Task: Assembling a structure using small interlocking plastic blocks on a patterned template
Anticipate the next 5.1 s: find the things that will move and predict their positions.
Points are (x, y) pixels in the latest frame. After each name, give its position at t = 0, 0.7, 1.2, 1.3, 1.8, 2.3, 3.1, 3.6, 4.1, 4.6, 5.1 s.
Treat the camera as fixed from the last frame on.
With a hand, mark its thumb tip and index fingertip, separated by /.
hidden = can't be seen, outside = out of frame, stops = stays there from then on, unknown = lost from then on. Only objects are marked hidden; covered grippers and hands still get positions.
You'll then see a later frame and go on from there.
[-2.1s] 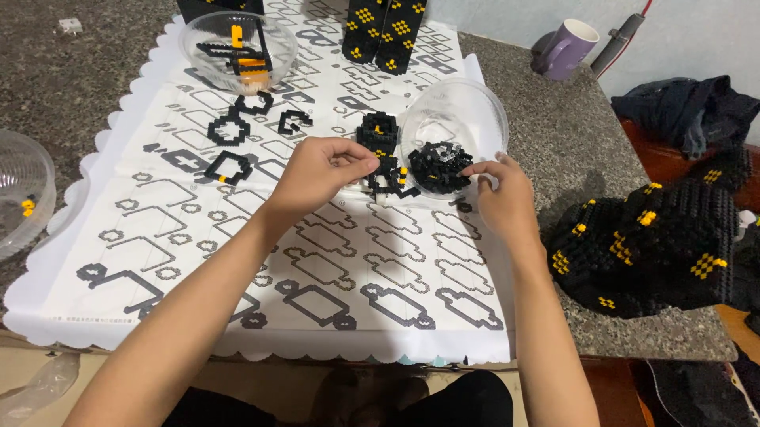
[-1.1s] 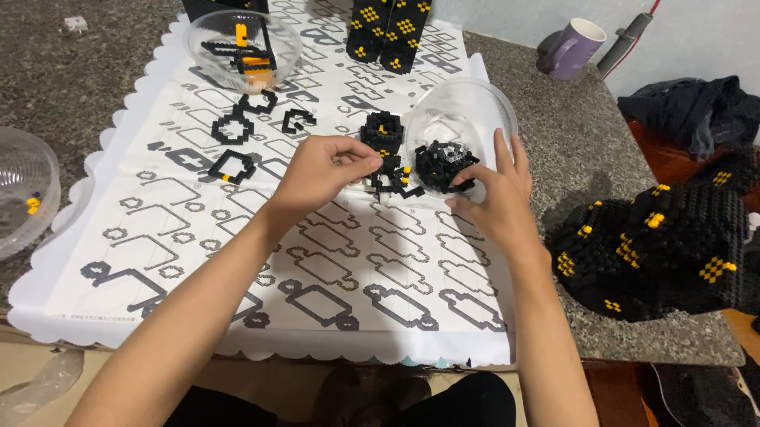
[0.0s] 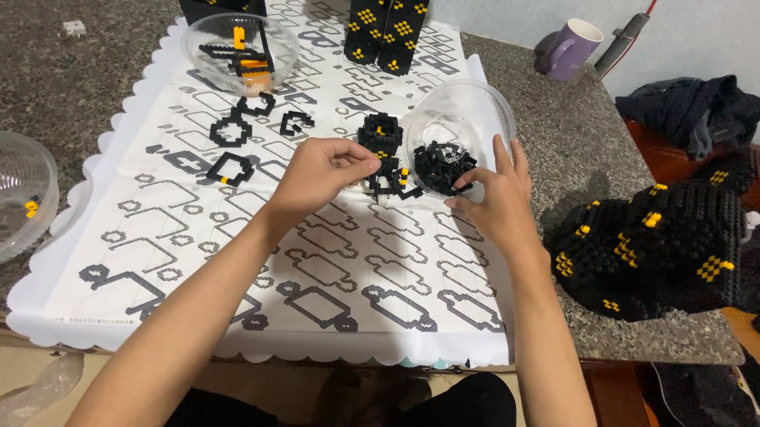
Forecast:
clear plastic bowl of black blocks: (458, 138) (458, 138) (458, 138) (458, 138) (458, 138) (458, 138) (455, 149) (455, 149) (442, 149) (436, 148) (438, 168)
small black and yellow block frame: (386, 178) (385, 177) (386, 178) (386, 178) (388, 182) (383, 180) (374, 166) (375, 168) (358, 197) (356, 193) (364, 198)
left hand: (375, 165)/(377, 160) (373, 165)/(376, 162) (376, 165)/(378, 161) (375, 165)/(377, 161) (378, 170)/(380, 168) (373, 167)/(374, 162) (363, 152)/(365, 150) (365, 156)/(366, 154) (361, 172)/(375, 183) (370, 154)/(373, 186) (384, 171)/(383, 194)
right hand: (451, 205)/(456, 187) (449, 181)/(453, 176) (452, 179)/(443, 158) (457, 175)/(447, 154) (451, 163)/(446, 144) (470, 148)/(467, 126) (500, 179)/(496, 169) (506, 165)/(493, 154) (496, 160)/(485, 148) (491, 160)/(481, 146) (434, 179)/(428, 166)

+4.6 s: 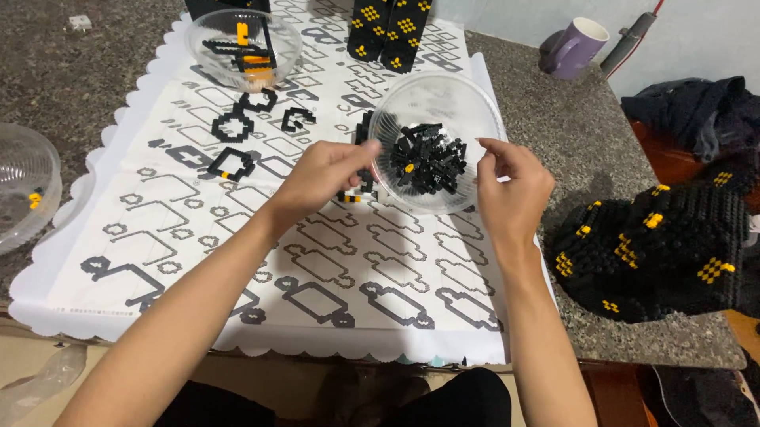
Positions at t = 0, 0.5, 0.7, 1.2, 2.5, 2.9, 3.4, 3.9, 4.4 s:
clear plastic bowl of black blocks: (436, 144) (438, 164) (441, 165) (438, 166) (443, 173) (435, 174) (431, 171) (425, 170) (428, 153)
small black and yellow block frame: (355, 189) (363, 193) (365, 197) (366, 197) (368, 200) (370, 201) (374, 201) (371, 201) (385, 202)
left hand: (370, 149)/(372, 182) (383, 167)/(383, 190) (382, 173)/(381, 193) (384, 172)/(383, 192) (390, 181)/(376, 200) (393, 182)/(369, 196) (390, 183)/(384, 201) (390, 183)/(385, 198) (396, 192)/(403, 192)
right hand: (492, 157)/(481, 142) (433, 175)/(427, 162) (413, 197)/(405, 169) (442, 182)/(430, 160) (438, 178)/(437, 174) (436, 184)/(439, 177) (439, 179)/(441, 177) (443, 164)/(447, 165) (422, 211)/(409, 201)

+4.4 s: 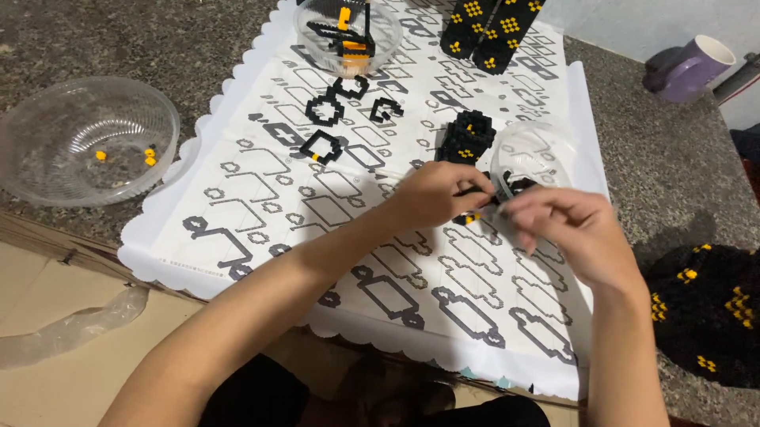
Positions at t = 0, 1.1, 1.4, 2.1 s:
small black and yellow block frame: (471, 206) (480, 184) stops
left hand: (486, 198)/(492, 199) (479, 168)/(489, 159) (480, 175)/(486, 163) (483, 181)/(492, 169)
right hand: (519, 223)/(507, 210) (513, 190)/(510, 179) (509, 192)/(513, 178) (506, 190)/(502, 175)

